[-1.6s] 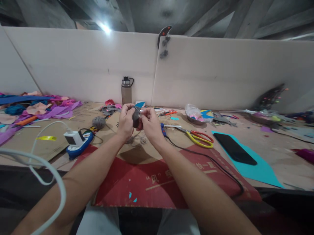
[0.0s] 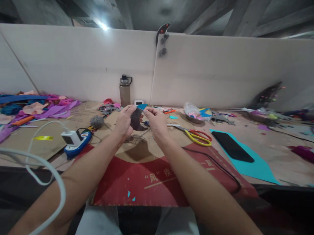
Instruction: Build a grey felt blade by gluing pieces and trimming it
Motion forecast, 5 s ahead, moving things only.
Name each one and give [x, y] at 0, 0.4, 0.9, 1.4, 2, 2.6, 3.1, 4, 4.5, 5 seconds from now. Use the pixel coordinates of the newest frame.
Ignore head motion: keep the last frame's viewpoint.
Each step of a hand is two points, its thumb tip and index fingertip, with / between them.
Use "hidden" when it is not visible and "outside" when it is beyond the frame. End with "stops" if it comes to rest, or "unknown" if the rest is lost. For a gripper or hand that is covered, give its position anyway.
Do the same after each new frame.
grey crescent blade with blue tip: [136, 119] [136, 120] [141, 119] [143, 117] [132, 110] [134, 111] [126, 108] [113, 104] [124, 104] [125, 105]
coil of grey yarn: [135, 139] [135, 139] [135, 139] [135, 139] [126, 137] [126, 137] [131, 136] [152, 148] [144, 165] [144, 165]
blue hot glue gun: [146, 124] [146, 124] [146, 124] [146, 124] [146, 124] [146, 124] [146, 124] [146, 124] [154, 126] [159, 114]
left hand: [137, 106]/[136, 109] [138, 106]/[138, 110] [142, 110]/[142, 109] [143, 111]/[145, 109] [129, 104]/[132, 105] [132, 105]/[133, 107] [123, 103]/[123, 104] [108, 99]/[109, 101] [121, 100]/[120, 101] [124, 102]/[123, 102]
right hand: [145, 110]/[144, 111] [143, 109]/[142, 112] [147, 108]/[145, 110] [147, 109]/[143, 110] [145, 114]/[146, 114] [145, 116]/[144, 121] [147, 113]/[147, 118] [155, 125]/[151, 129] [157, 126]/[160, 130] [157, 121]/[158, 119]

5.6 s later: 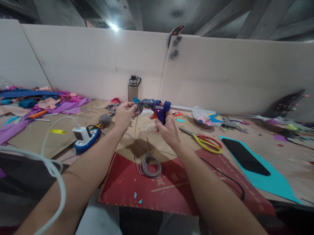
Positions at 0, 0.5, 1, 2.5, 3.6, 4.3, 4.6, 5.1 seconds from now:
grey crescent blade with blue tip: [139, 108] [140, 109] [140, 108] [140, 108] [142, 108] [148, 113] [150, 114] [152, 114]
blue hot glue gun: [158, 108] [158, 109] [159, 108] [159, 108] [164, 122] [164, 124] stops
left hand: [137, 105]/[136, 105] [139, 106]/[138, 106] [139, 105]/[138, 105] [138, 105]/[137, 105] [140, 106]/[139, 105] [148, 110]/[147, 110] [150, 111]/[149, 111] [152, 112]/[151, 112]
right hand: [157, 120]/[154, 114] [157, 120]/[154, 114] [158, 120]/[156, 114] [158, 119]/[157, 113] [163, 125]/[166, 126] [154, 113]/[154, 114] [158, 112]/[156, 112] [159, 111]/[156, 111]

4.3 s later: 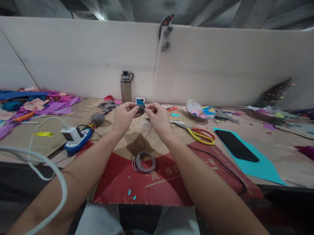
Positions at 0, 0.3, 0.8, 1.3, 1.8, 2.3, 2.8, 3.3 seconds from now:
grey crescent blade with blue tip: [140, 109] [142, 110] [144, 111] [145, 112] [146, 114] [146, 113] [145, 111] [144, 114]

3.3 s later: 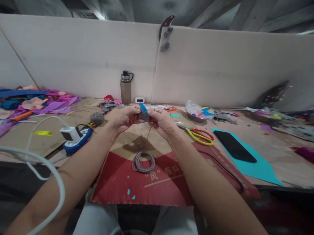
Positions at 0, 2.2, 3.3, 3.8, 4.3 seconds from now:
left hand: [141, 111]/[143, 109] [150, 119]/[144, 115] [150, 113]/[148, 112] [148, 113]/[146, 110] [146, 109]/[144, 110]

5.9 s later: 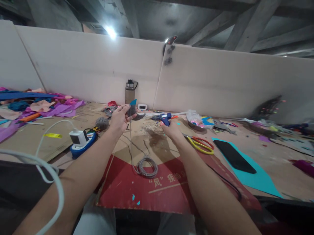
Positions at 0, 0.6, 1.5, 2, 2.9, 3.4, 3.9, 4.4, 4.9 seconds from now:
grey crescent blade with blue tip: [132, 111] [134, 114] [136, 114] [135, 113] [136, 113] [140, 111] [145, 117] [147, 119] [148, 120]
blue hot glue gun: [164, 118] [157, 110] [155, 111] [156, 111] [163, 116] [155, 128] hidden hidden hidden
left hand: [130, 106]/[130, 106] [132, 108]/[133, 109] [134, 109]/[133, 109] [134, 108]/[134, 108] [134, 108]/[134, 108] [140, 112]/[141, 111] [145, 112]/[144, 113] [146, 114]/[145, 114] [147, 115]/[146, 115]
right hand: [163, 126]/[163, 124] [155, 121]/[155, 114] [154, 122]/[152, 115] [154, 121]/[155, 109] [159, 123]/[159, 120] [156, 120]/[158, 121] [150, 118]/[151, 119] [154, 116]/[153, 118] [155, 115]/[153, 117]

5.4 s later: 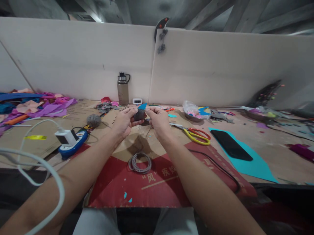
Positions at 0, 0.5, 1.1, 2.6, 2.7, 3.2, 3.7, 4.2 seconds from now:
grey crescent blade with blue tip: [140, 115] [141, 115] [140, 115] [141, 118] [142, 119] [142, 118] [131, 109] [116, 105]
coil of grey yarn: [141, 163] [141, 163] [141, 163] [141, 163] [141, 163] [141, 163] [134, 159] [154, 140]
left hand: [138, 110]/[138, 109] [138, 110]/[140, 109] [138, 111]/[139, 109] [143, 113]/[143, 110] [143, 113]/[143, 110] [142, 111]/[143, 110] [129, 104]/[129, 105] [113, 100]/[112, 101]
right hand: [146, 109]/[145, 112] [146, 110]/[149, 115] [144, 112]/[147, 114] [145, 111]/[142, 110] [144, 111]/[141, 111] [145, 111]/[141, 111] [135, 120]/[134, 118] [154, 106]/[150, 108]

